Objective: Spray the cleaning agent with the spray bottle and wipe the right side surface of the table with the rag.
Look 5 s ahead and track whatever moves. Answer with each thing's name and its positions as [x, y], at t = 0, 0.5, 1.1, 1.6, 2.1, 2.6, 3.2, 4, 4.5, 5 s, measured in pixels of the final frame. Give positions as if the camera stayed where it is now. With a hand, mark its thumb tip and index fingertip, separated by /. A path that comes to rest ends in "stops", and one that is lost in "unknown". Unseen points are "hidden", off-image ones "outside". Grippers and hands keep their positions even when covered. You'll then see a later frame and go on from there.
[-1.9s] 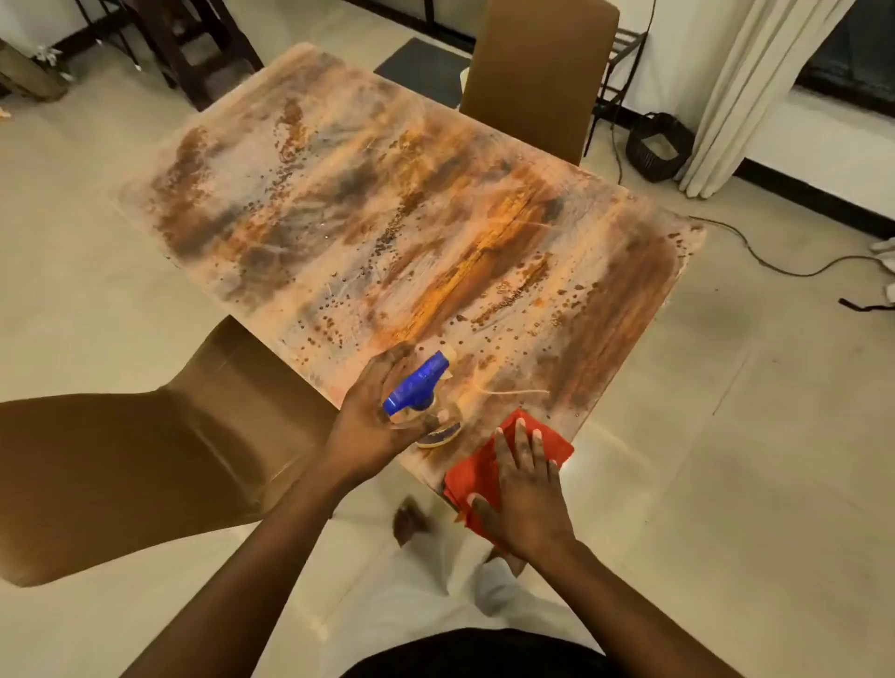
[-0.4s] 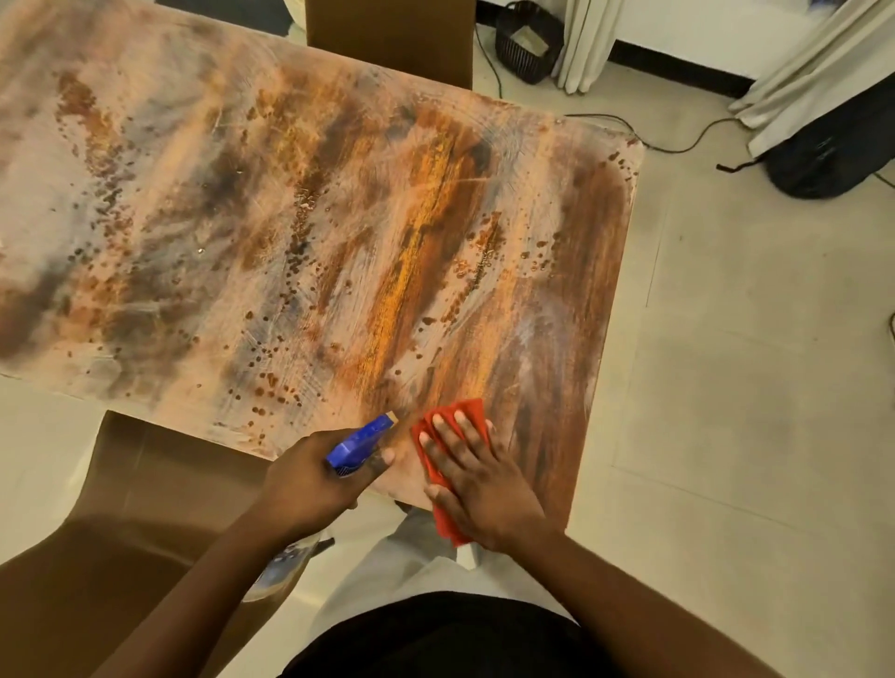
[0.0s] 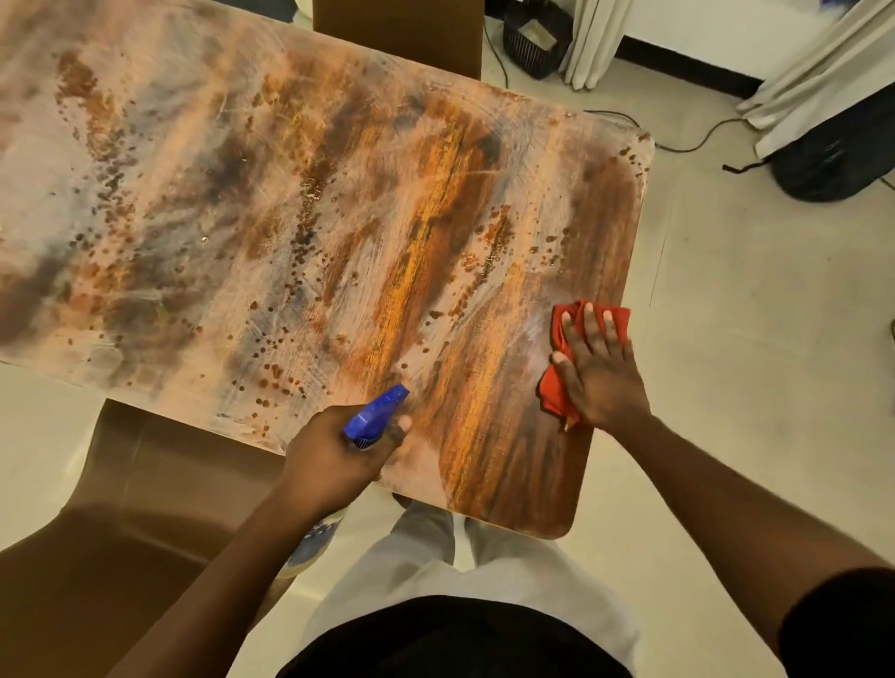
clear spray bottle with blue trigger head: [340, 478] [298, 485] [309, 482] [322, 469] [376, 411] [404, 329] [412, 288] [413, 240] [431, 202] [414, 203]
red cleaning rag: [583, 361] [396, 429] [563, 323] [425, 458] [595, 326] [448, 263] [564, 266] [460, 321] [623, 158] [436, 181]
left hand: [409, 418]/[385, 444] [362, 411]/[353, 427] [374, 414]/[363, 431] [386, 400]/[370, 416] [425, 338]/[417, 355] [435, 260]/[444, 255] [462, 230]/[460, 235] [462, 179]/[458, 200] [482, 135]/[462, 185] [454, 142]/[443, 177]
right hand: [559, 355]/[573, 314] [373, 443]/[363, 397] [537, 312]/[564, 279] [410, 480]/[396, 434] [569, 319]/[583, 282] [426, 268]/[424, 231] [543, 264]/[548, 229] [440, 332]/[428, 296] [600, 145]/[623, 123] [409, 192]/[404, 154]

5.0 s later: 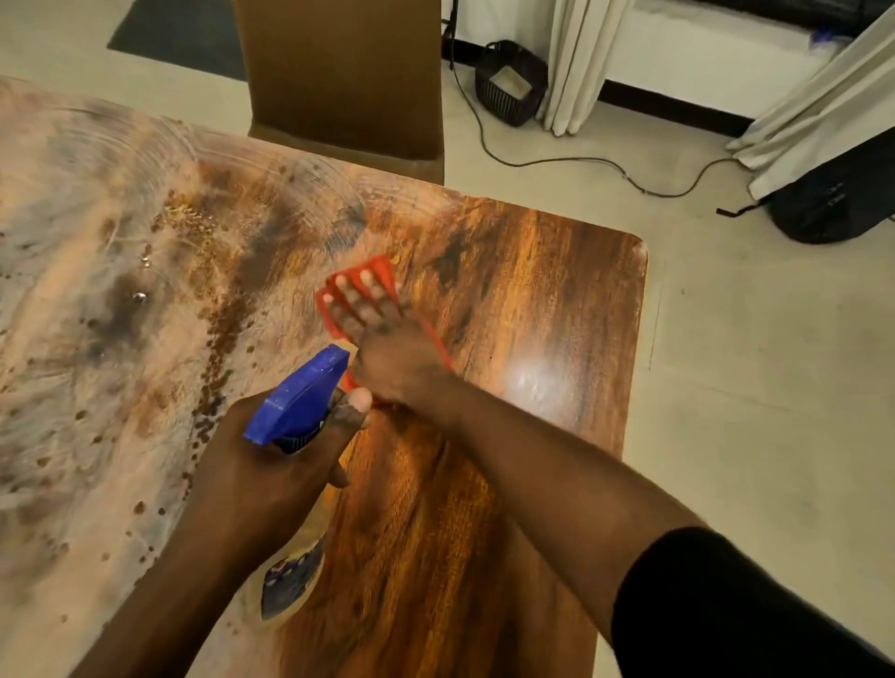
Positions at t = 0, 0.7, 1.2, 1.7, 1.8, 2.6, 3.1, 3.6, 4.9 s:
clear spray bottle with blue trigger head: [294, 486] [288, 547] [241, 631] outside [346, 664] outside outside outside outside
red cleaning rag: [378, 324] [603, 306] [445, 308] [497, 504] [573, 445] [531, 495] [564, 411] [364, 460] [92, 638]
left hand: [352, 391]/[354, 401] [347, 447]/[352, 469] [298, 502]/[292, 484] [349, 568]/[348, 565] [413, 548]/[401, 547] outside/[408, 623] outside outside outside
right hand: [341, 347]/[335, 292] [573, 297]/[586, 257] [399, 318]/[403, 267] [476, 520]/[468, 461] [547, 447]/[548, 395] [493, 491]/[505, 434] [538, 415]/[539, 365] [322, 469]/[329, 409] outside/[35, 608]

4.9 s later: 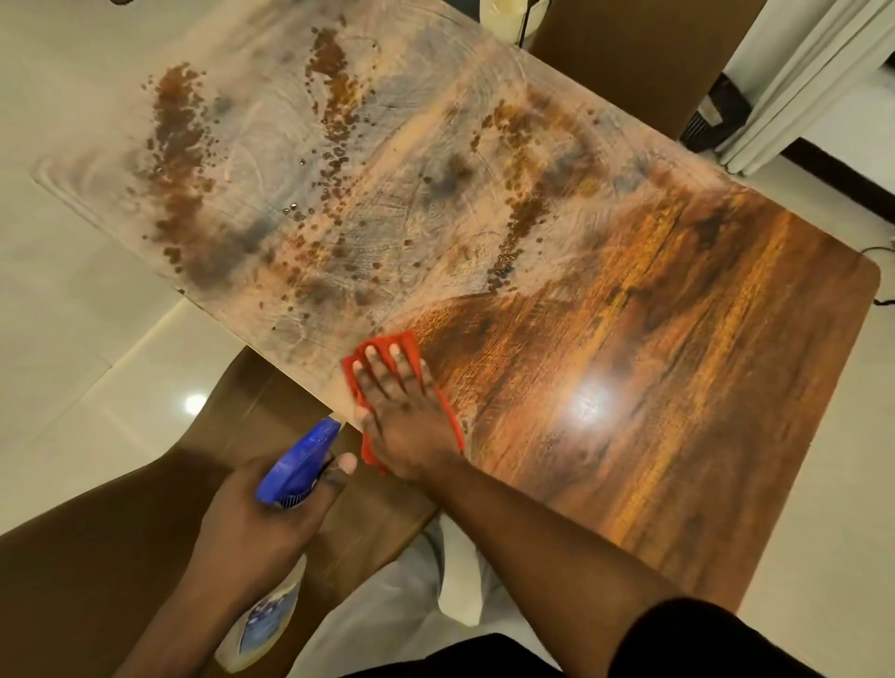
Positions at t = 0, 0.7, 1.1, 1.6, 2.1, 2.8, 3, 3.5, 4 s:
clear spray bottle with blue trigger head: [280, 545] [304, 509] [268, 522] [294, 466] [346, 398] [400, 349] [432, 332] [408, 362] [433, 323]
red cleaning rag: [399, 397] [654, 479] [440, 403] [505, 386] [677, 342] [444, 400] [557, 405] [637, 270] [444, 399]
left hand: [348, 463]/[330, 472] [370, 439]/[349, 462] [341, 450]/[325, 468] [349, 400]/[346, 418] [402, 329]/[396, 339] [464, 277]/[433, 320] [489, 271]/[474, 300] [466, 298]/[442, 335] [496, 259]/[463, 296]
right hand: [366, 409]/[365, 361] [632, 471]/[667, 447] [409, 390]/[431, 349] [486, 387]/[494, 345] [659, 321]/[696, 311] [413, 420]/[399, 377] [540, 413]/[545, 370] [617, 251]/[644, 230] [412, 419]/[398, 378]

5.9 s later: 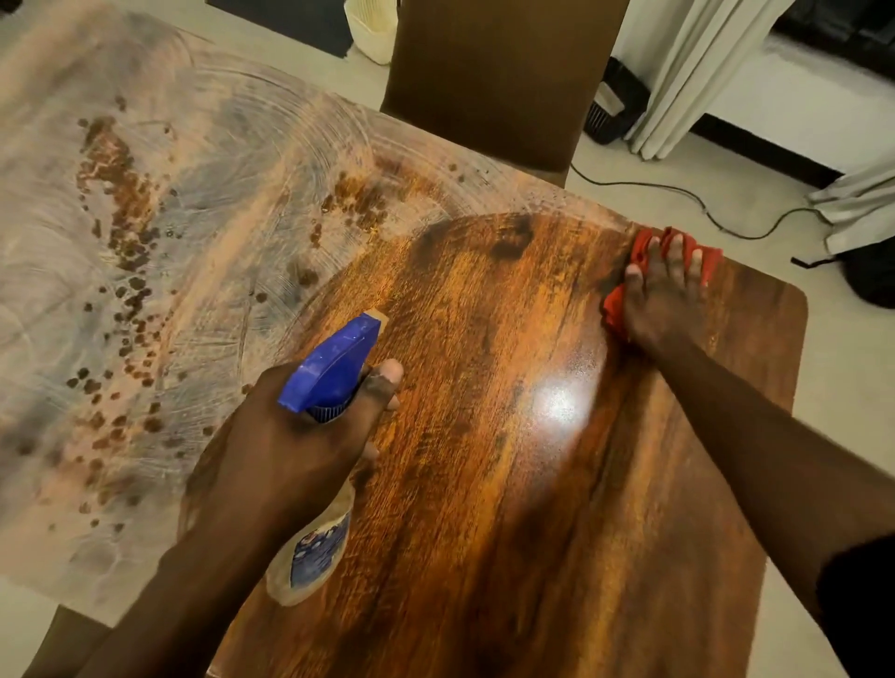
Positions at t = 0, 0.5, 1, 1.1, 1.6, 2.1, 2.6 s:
clear spray bottle with blue trigger head: [324, 459] [280, 525] [226, 605] [211, 635] outside outside outside
red cleaning rag: [659, 281] [391, 254] [428, 498] [492, 473] [477, 282] [324, 581] outside
right hand: [634, 267]/[659, 242] [352, 258]/[359, 208] [406, 542]/[382, 489] [479, 492]/[466, 437] [439, 275]/[454, 235] [294, 626]/[270, 565] outside

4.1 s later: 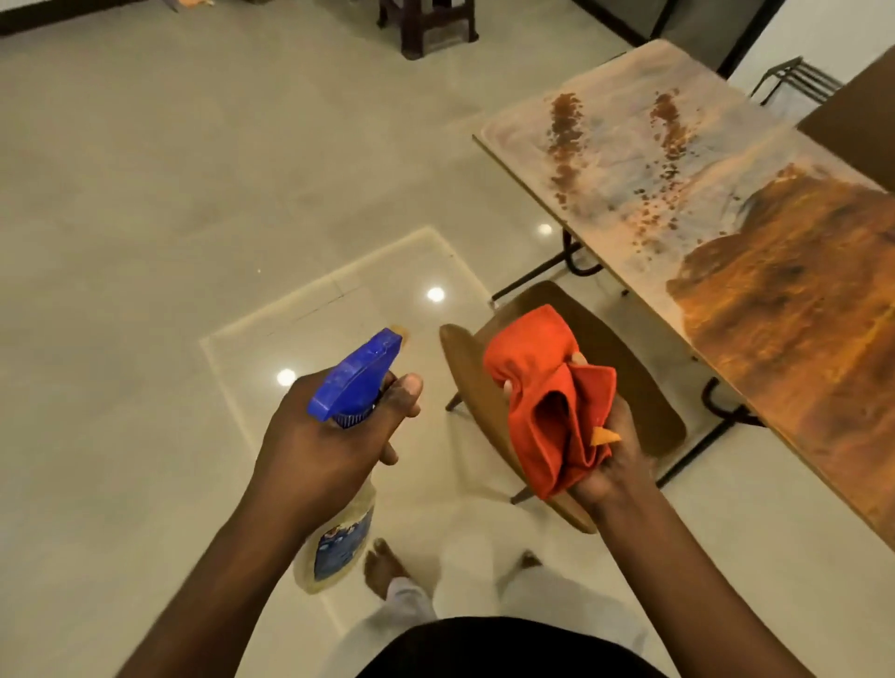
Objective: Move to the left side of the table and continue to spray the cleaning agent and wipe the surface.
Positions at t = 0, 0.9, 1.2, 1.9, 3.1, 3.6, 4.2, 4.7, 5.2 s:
clear spray bottle with blue trigger head: [348, 461] [253, 144] [326, 81] [501, 73] [580, 80] [593, 63] [606, 60] [611, 50] [611, 49]
red cleaning rag: [550, 398] [435, 210] [486, 185] [579, 207] [595, 221] [716, 293] [650, 227] [700, 198] [614, 199]
left hand: [412, 371]/[411, 377] [317, 98]/[313, 145] [391, 55]/[377, 89] [558, 79]/[529, 98] [624, 107]/[595, 113] [647, 83]/[606, 103] [653, 80]/[637, 89] [658, 66]/[642, 74] [659, 62]/[643, 71]
right hand: [569, 365]/[541, 363] [470, 200]/[434, 179] [513, 157]/[508, 164] [607, 196]/[607, 213] [576, 215]/[600, 203] [711, 270]/[741, 289] [630, 225]/[651, 217] [687, 179]/[714, 183] [592, 206]/[615, 183]

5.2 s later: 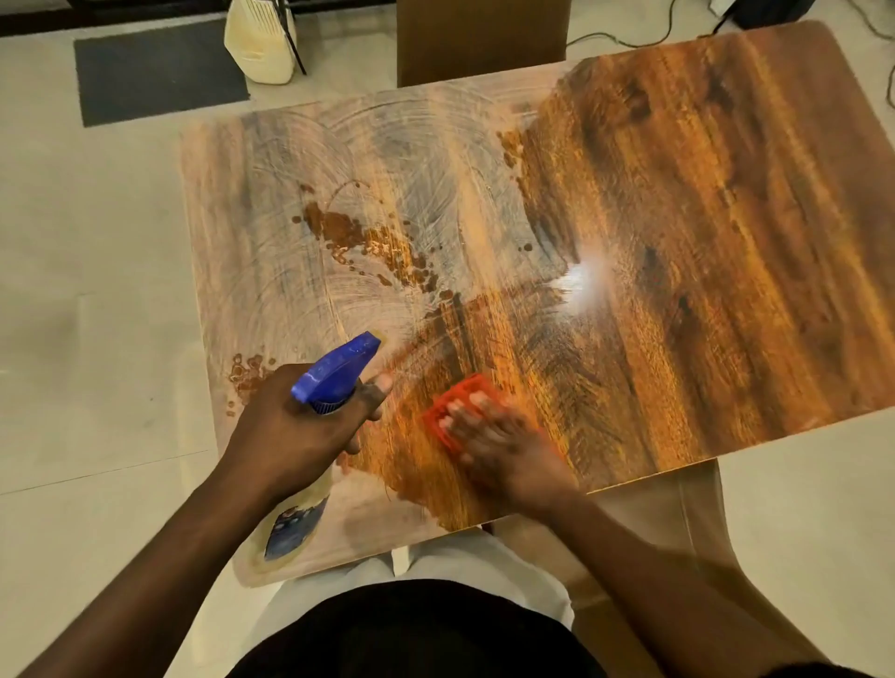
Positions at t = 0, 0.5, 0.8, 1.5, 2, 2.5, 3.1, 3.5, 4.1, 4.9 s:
clear spray bottle with blue trigger head: [310, 456] [286, 457] [282, 447] [290, 388] [268, 362] [293, 326] [267, 288] [281, 280] [336, 221] [331, 179]
red cleaning rag: [475, 424] [551, 279] [393, 384] [614, 266] [377, 319] [530, 322] [447, 193] [369, 345] [614, 163] [442, 268]
left hand: [379, 371]/[374, 396] [355, 375]/[348, 399] [347, 360]/[335, 397] [342, 305]/[340, 334] [327, 279]/[315, 308] [350, 244]/[347, 263] [323, 207]/[324, 232] [337, 194]/[331, 235] [385, 147]/[384, 170] [379, 100]/[381, 123]
right hand: [471, 458]/[454, 411] [518, 273]/[537, 240] [358, 423]/[343, 379] [587, 257]/[604, 236] [333, 356]/[325, 318] [518, 343]/[515, 303] [418, 191]/[425, 159] [342, 380]/[320, 344] [589, 158]/[607, 140] [428, 294]/[410, 262]

